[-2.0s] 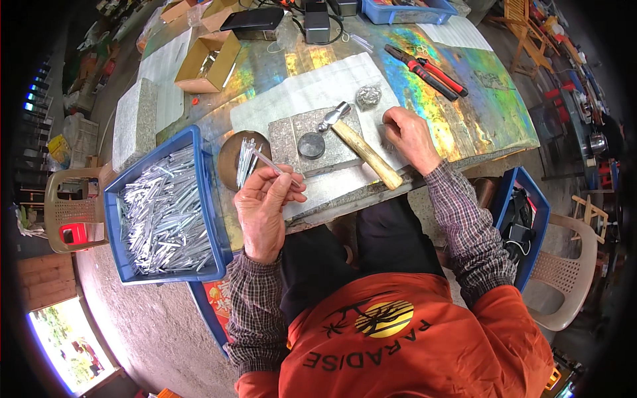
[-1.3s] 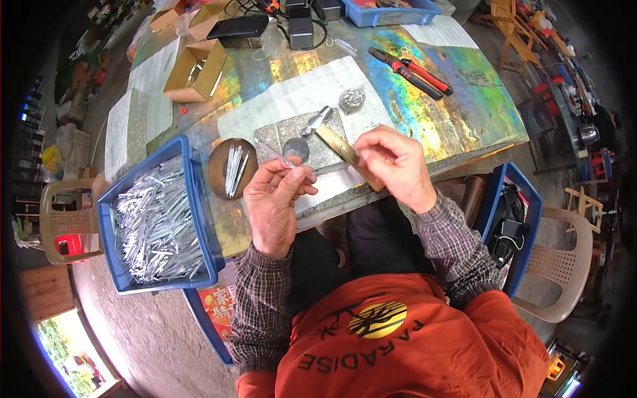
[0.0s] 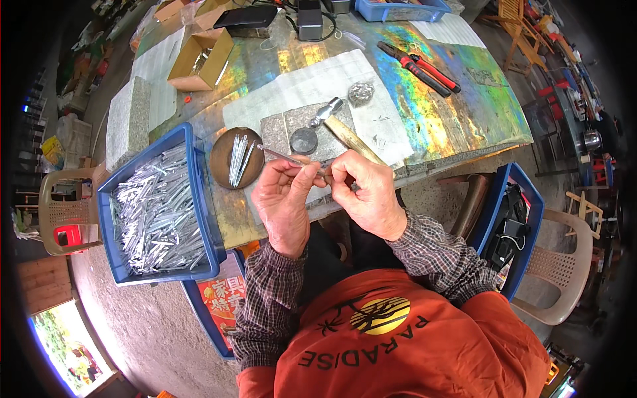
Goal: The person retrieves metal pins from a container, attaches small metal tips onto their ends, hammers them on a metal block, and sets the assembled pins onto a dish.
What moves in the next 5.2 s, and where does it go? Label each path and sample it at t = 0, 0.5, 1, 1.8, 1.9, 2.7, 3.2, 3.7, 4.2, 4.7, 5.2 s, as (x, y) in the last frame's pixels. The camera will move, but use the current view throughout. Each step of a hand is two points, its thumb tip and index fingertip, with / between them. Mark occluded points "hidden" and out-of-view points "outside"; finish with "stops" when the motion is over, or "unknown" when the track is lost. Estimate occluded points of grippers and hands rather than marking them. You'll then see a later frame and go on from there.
ball-peen hammer with wooden handle: (349, 137) (349, 137) (349, 137) (349, 137) (349, 137) (349, 137) (349, 137) (358, 133) (370, 145) (365, 135) (360, 133)
long silver metal pin: (290, 159) (284, 167) (277, 153) (284, 134) (283, 133) (296, 137) (308, 146) (314, 148) (312, 149) (314, 149) (302, 148)
tiny metal tip: (324, 167) (319, 177) (310, 167) hidden hidden hidden hidden hidden hidden hidden hidden
left hand: (311, 168)/(301, 164) (298, 173)/(290, 170) (291, 157)/(283, 152) (294, 137)/(288, 131) (294, 137)/(288, 131) (296, 144)/(291, 132) (296, 145)/(295, 134) (302, 142)/(298, 134) (302, 142)/(296, 140) (302, 141)/(296, 138) (294, 140)/(291, 135)
right hand: (335, 181)/(340, 178) (328, 180)/(332, 173) (328, 171)/(332, 164) (336, 164)/(337, 159) (336, 163)/(337, 158) (291, 144)/(297, 135) (316, 164)/(309, 150) (378, 156)/(375, 130) (382, 175)/(385, 145) (388, 170)/(388, 136) (380, 161)/(379, 137)

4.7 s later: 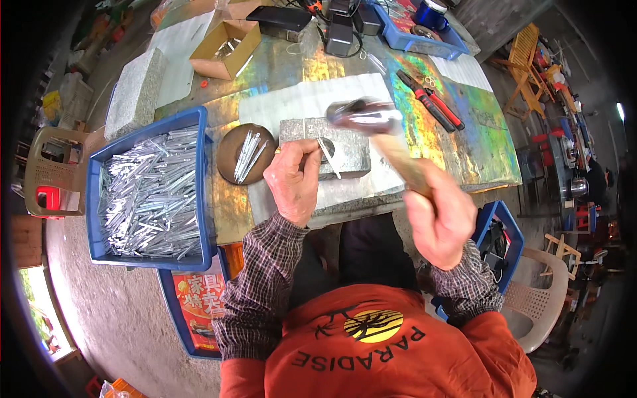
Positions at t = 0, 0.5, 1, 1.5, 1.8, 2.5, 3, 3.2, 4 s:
ball-peen hammer with wooden handle: (395, 154) (380, 152) (370, 152) (365, 155) stops
long silver metal pin: (329, 158) (319, 155) (268, 157) (317, 199) (318, 204) hidden hidden hidden hidden
left hand: (319, 149)/(315, 145) (313, 146)/(311, 140) (282, 150)/(283, 148) (316, 200)/(313, 179) (314, 209)/(311, 186) (250, 169)/(249, 166) (216, 186)/(215, 178) (178, 189)/(178, 184) (171, 190)/(171, 188)
right hand: (407, 189)/(415, 159) (393, 181)/(396, 159) (384, 177)/(386, 152) (320, 215)/(316, 189) (318, 206)/(315, 194) (336, 194)/(331, 186) (356, 194)/(351, 193) (351, 196)/(348, 196) (396, 177)/(394, 173)

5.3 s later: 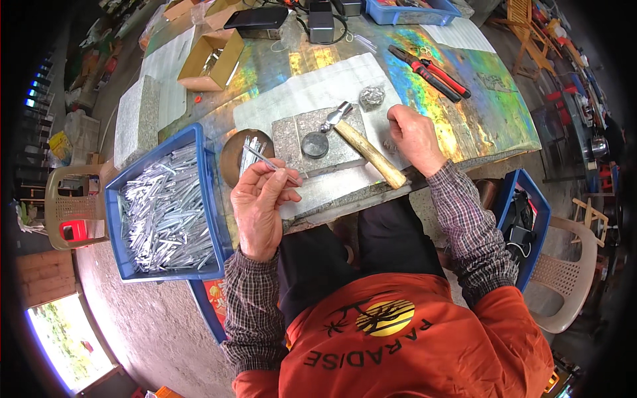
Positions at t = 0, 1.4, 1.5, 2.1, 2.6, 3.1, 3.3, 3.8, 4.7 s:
long silver metal pin: (271, 164) (284, 154) (281, 156) (297, 174) (298, 174) (295, 175) (294, 178) (294, 177) (290, 136)
tiny metal tip: hidden (365, 160) (357, 166) (332, 183) (334, 179) (333, 180) (332, 181) (329, 177) hidden
left hand: (280, 171)/(280, 163) (291, 163)/(287, 158) (293, 164)/(291, 159) (303, 176)/(308, 168) (303, 175)/(307, 165) (303, 177)/(304, 169) (302, 180)/(304, 169) (305, 178)/(306, 169) (301, 139)/(301, 134)
right hand: (396, 125)/(395, 119) (373, 161)/(373, 158) (365, 167)/(363, 163) (340, 184)/(340, 182) (341, 181)/(342, 181) (339, 180)/(340, 184) (338, 182)/(340, 186) (335, 177)/(337, 179) (352, 171)/(353, 166)

